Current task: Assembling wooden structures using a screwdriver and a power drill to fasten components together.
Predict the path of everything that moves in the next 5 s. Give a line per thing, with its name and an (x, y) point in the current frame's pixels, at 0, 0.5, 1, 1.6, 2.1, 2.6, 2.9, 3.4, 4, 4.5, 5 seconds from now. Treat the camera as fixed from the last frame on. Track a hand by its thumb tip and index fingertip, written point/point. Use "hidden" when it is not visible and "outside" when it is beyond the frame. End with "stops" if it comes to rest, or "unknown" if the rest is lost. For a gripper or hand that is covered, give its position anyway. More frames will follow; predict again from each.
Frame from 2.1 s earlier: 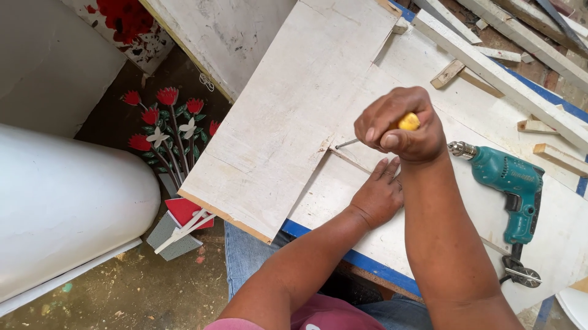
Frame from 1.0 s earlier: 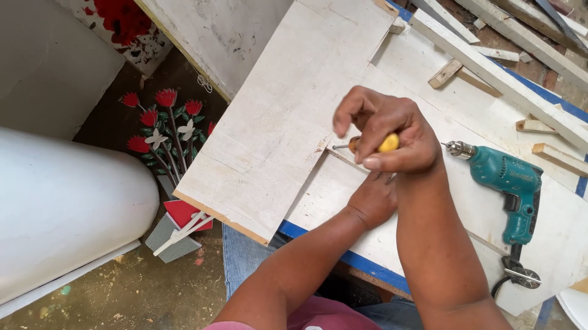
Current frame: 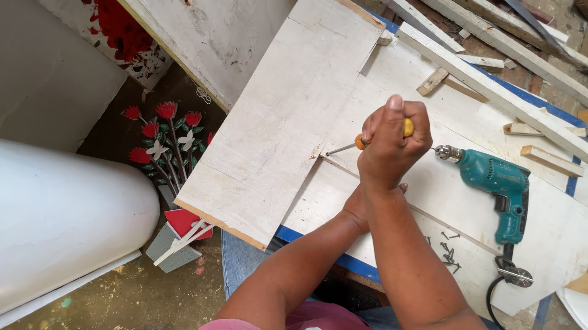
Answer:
orange and yellow screwdriver: (369, 139) (487, 173) (458, 251) (428, 240) (436, 246) (440, 247) (440, 248) (430, 250) outside (543, 280) (530, 282)
teal power drill: (498, 180) (498, 180) (498, 180) (498, 180) outside (560, 206) (556, 211) (524, 199) (418, 259) (422, 256) (417, 263)
left hand: (397, 195)/(401, 184) (390, 193)/(404, 184) (401, 201)/(408, 188) (434, 216)/(420, 189) (483, 219)/(549, 218) (477, 225)/(508, 219) (477, 225)/(529, 220) (466, 193)/(494, 162) (388, 268)/(401, 231) (433, 255)/(429, 228) (502, 258)/(520, 233)
right hand: (399, 103)/(382, 120) (481, 144)/(489, 148) (450, 255)/(450, 247) (429, 249)/(428, 237) (438, 254)/(434, 245) (442, 256)/(438, 247) (444, 258)/(439, 250) (433, 260)/(433, 249) outside (527, 283)/(523, 273) (517, 281)/(514, 275)

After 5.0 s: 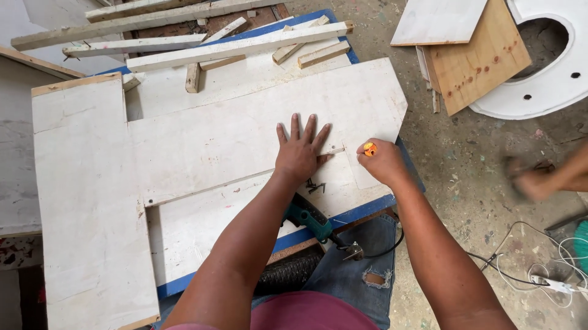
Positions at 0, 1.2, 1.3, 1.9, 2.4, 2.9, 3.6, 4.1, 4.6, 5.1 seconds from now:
orange and yellow screwdriver: (369, 149) (359, 137) (359, 134) (345, 143) (346, 145) (341, 147) (370, 107) (365, 119) stops
right hand: (361, 157)/(360, 154) (352, 144)/(349, 140) (352, 140)/(348, 136) (338, 144)/(332, 141) (337, 147)/(333, 143) (338, 150)/(334, 143) (405, 64)/(382, 86) (388, 84)/(374, 106) (388, 81)/(373, 103) (386, 87)/(374, 111)

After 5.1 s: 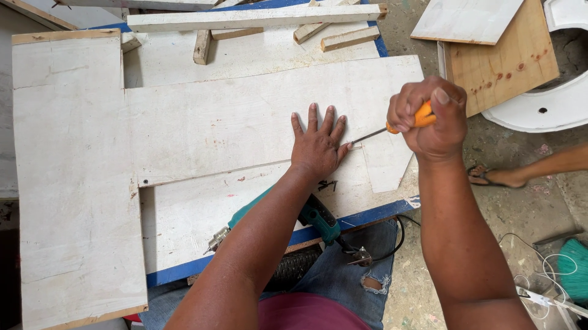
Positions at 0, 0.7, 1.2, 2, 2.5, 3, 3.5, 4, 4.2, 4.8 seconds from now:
orange and yellow screwdriver: (409, 121) (381, 115) (386, 116) (382, 122) (386, 124) (389, 119) (382, 118) (386, 117) (387, 124) (384, 122)
left hand: (352, 143)/(344, 119) (352, 144)/(344, 117) (357, 145)/(357, 143) stops
right hand: (439, 90)/(416, 115) (394, 97)/(383, 74) (421, 122)/(394, 88) (407, 124)/(384, 115) (391, 127)/(403, 105) (403, 123)/(398, 89) (391, 116)/(392, 104) (397, 120)/(399, 81) (395, 125)/(392, 98) (402, 129)/(382, 108)

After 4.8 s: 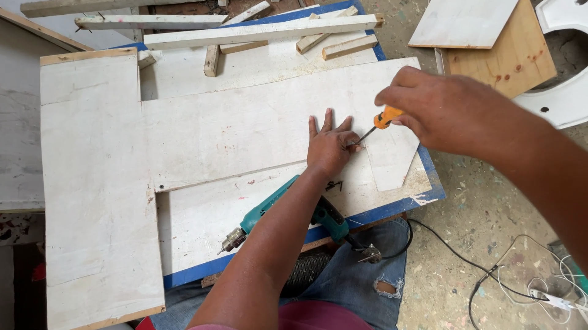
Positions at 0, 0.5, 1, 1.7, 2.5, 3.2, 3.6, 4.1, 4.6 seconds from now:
orange and yellow screwdriver: (384, 118) (382, 117) (394, 115) (385, 117) (384, 113) (384, 109) (384, 111) (371, 114) (366, 115)
right hand: (401, 124)/(381, 105) (384, 117)/(397, 92) (402, 118)/(397, 84) (386, 115)/(402, 85) (390, 115)/(394, 84) (404, 114)/(375, 96) (381, 110)/(411, 89) (371, 63)/(363, 82) (362, 92)/(364, 107)

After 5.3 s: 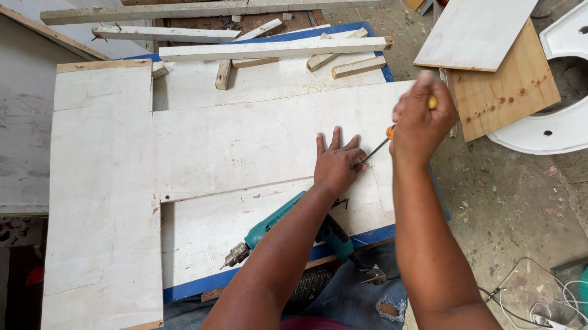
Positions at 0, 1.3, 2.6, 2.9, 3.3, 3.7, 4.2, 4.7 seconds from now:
orange and yellow screwdriver: (392, 132) (393, 133) (389, 128) (380, 131) (385, 135) (383, 135) (382, 126) (386, 136)
right hand: (431, 76)/(406, 85) (428, 80)/(413, 70) (424, 74)/(388, 103) (379, 103)/(370, 62) (421, 74)/(414, 55) (387, 115)/(366, 123) (398, 85)/(367, 90) (396, 104)/(372, 91)

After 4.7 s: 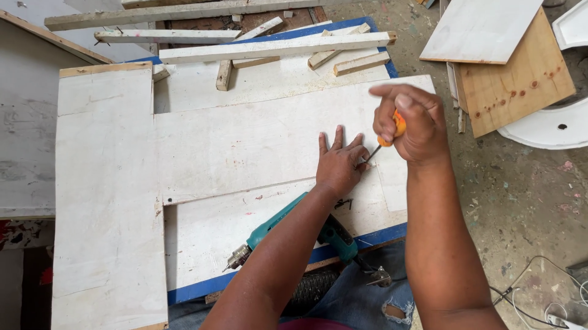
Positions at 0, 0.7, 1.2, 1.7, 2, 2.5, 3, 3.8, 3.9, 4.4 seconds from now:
orange and yellow screwdriver: (389, 136) (396, 135) (393, 130) (398, 135) (381, 135) (394, 135) (386, 138) (392, 129) (402, 131) (394, 131)
right hand: (399, 102)/(374, 90) (409, 118)/(378, 84) (412, 91)/(390, 101) (450, 77)/(422, 75) (385, 109)/(374, 117) (438, 80)/(420, 67) (383, 113)/(369, 106) (394, 93)/(384, 80) (448, 75)/(445, 63) (395, 107)/(377, 117)

